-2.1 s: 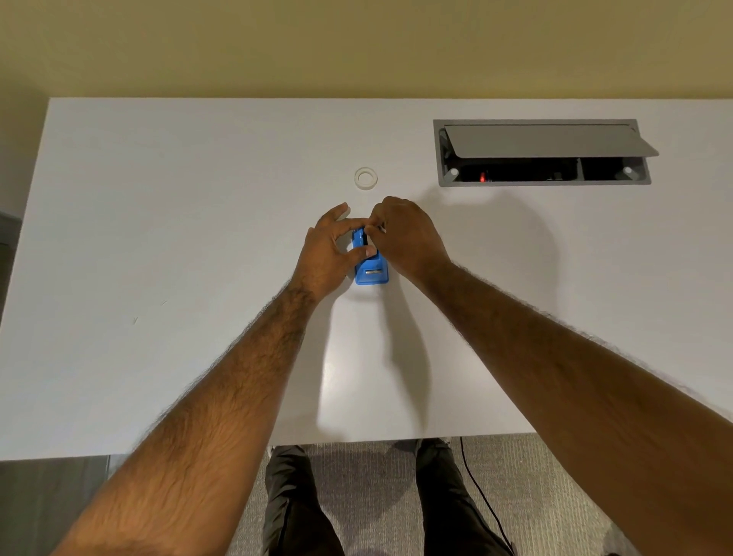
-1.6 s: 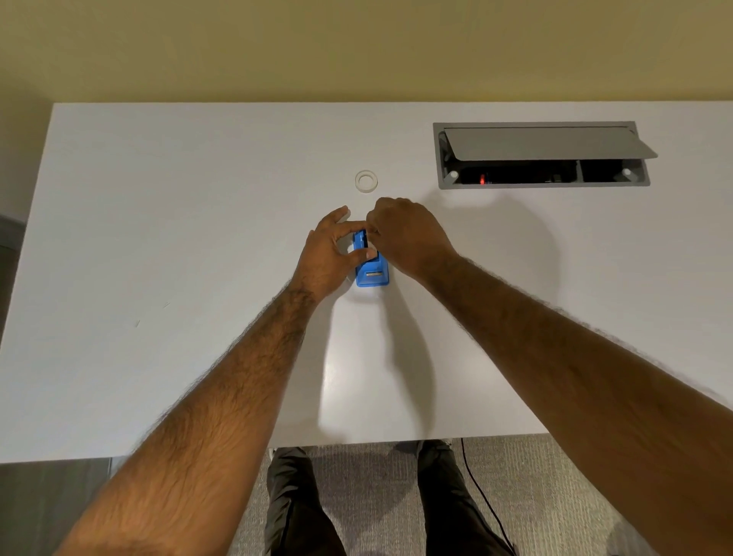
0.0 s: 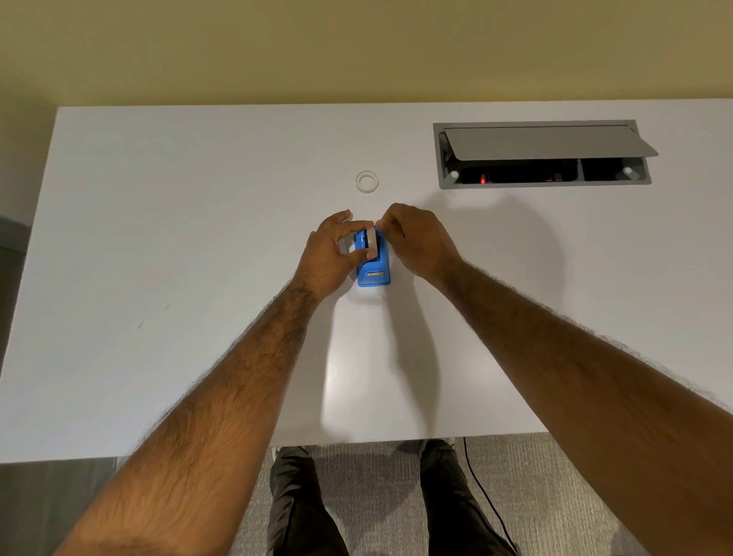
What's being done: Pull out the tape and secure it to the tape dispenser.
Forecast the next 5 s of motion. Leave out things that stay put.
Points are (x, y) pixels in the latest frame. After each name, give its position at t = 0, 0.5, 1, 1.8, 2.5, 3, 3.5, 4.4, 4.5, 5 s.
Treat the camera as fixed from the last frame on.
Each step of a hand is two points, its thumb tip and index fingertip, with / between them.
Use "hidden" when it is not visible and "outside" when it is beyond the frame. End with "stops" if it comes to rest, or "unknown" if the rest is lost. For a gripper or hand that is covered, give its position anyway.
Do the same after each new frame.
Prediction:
right hand: (383, 220)/(388, 230) (371, 234)/(379, 235) (373, 226)/(380, 233) (373, 229)/(382, 233) (369, 234)/(383, 235) (374, 221)/(383, 228) (377, 228)/(384, 233) (375, 218)/(381, 225) (378, 218)/(383, 226) (383, 210)/(397, 232)

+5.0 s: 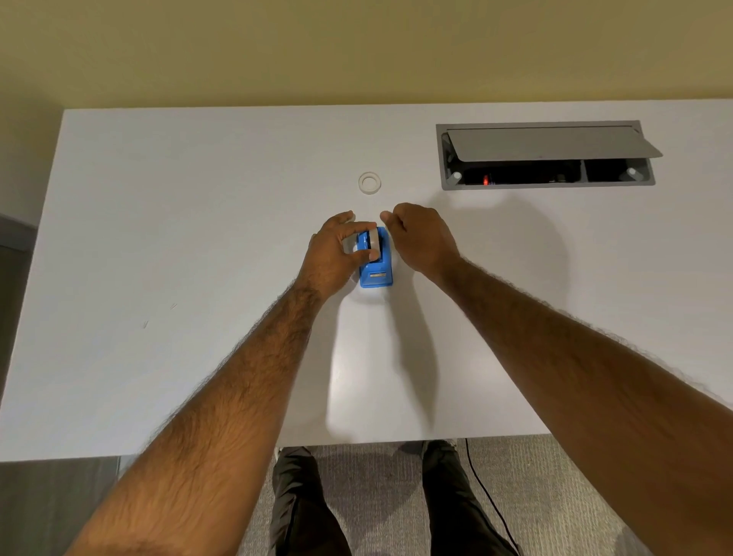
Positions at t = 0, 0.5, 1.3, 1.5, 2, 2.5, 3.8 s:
right hand: (386, 211)/(400, 233) (372, 236)/(386, 234) (372, 238)/(388, 234) (373, 233)/(387, 234) (381, 228)/(389, 233) (381, 229)/(387, 234) (375, 241)/(386, 237)

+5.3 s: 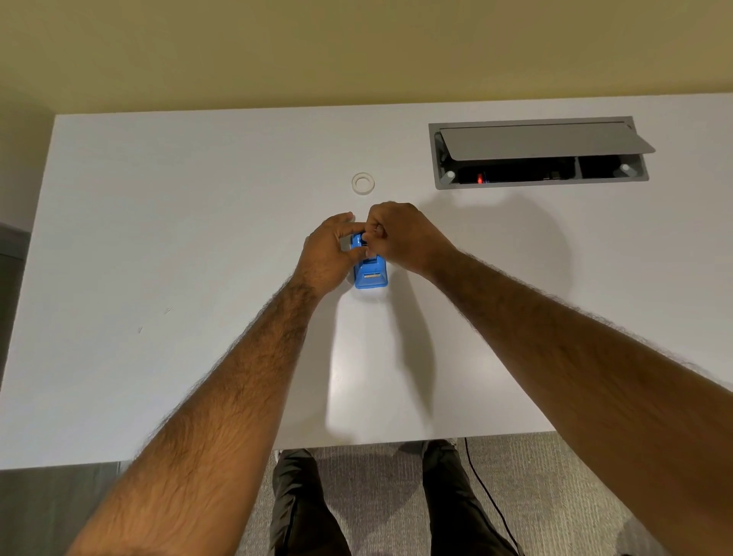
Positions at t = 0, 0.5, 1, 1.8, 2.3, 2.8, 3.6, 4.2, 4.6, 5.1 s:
left hand: (370, 249)/(369, 228) (372, 249)/(368, 226) (371, 250)/(368, 226) (372, 249)/(368, 227) (371, 253)/(367, 229) (370, 254)/(367, 228) (372, 253)/(366, 230) (362, 251)/(363, 225) (356, 244)/(360, 229) (357, 243)/(360, 227)
right hand: (368, 237)/(379, 237) (377, 225)/(379, 235) (369, 231)/(377, 236) (374, 231)/(374, 234) (371, 240)/(377, 233) (384, 227)/(382, 229) (376, 235)/(376, 233) (372, 227)/(377, 234) (373, 246)/(379, 251) (378, 277)/(385, 274)

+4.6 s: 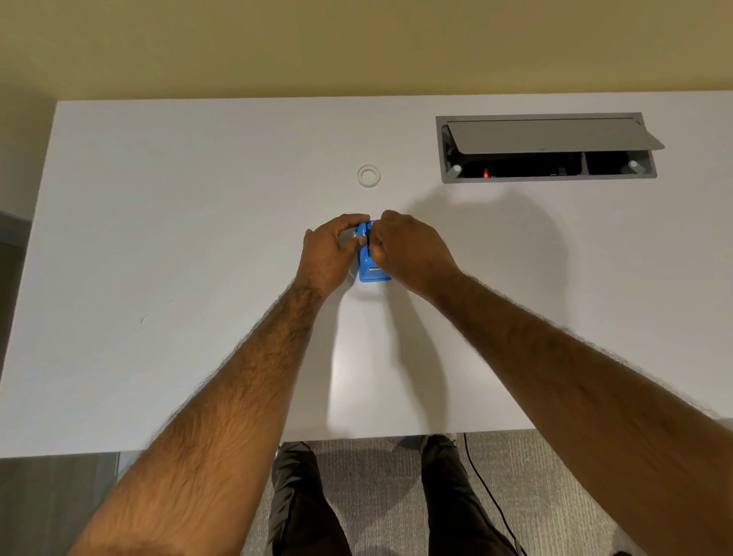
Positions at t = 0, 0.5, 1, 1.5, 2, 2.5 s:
left hand: (362, 237)/(366, 222) (362, 236)/(365, 220) (377, 231)/(369, 221) (372, 230)/(367, 222) (367, 222)/(367, 222) (330, 225)/(327, 210)
right hand: (379, 239)/(384, 244) (383, 270)/(390, 268) (385, 286)/(389, 284) (379, 296)/(388, 288) (382, 296)/(390, 294) (411, 289)/(416, 299)

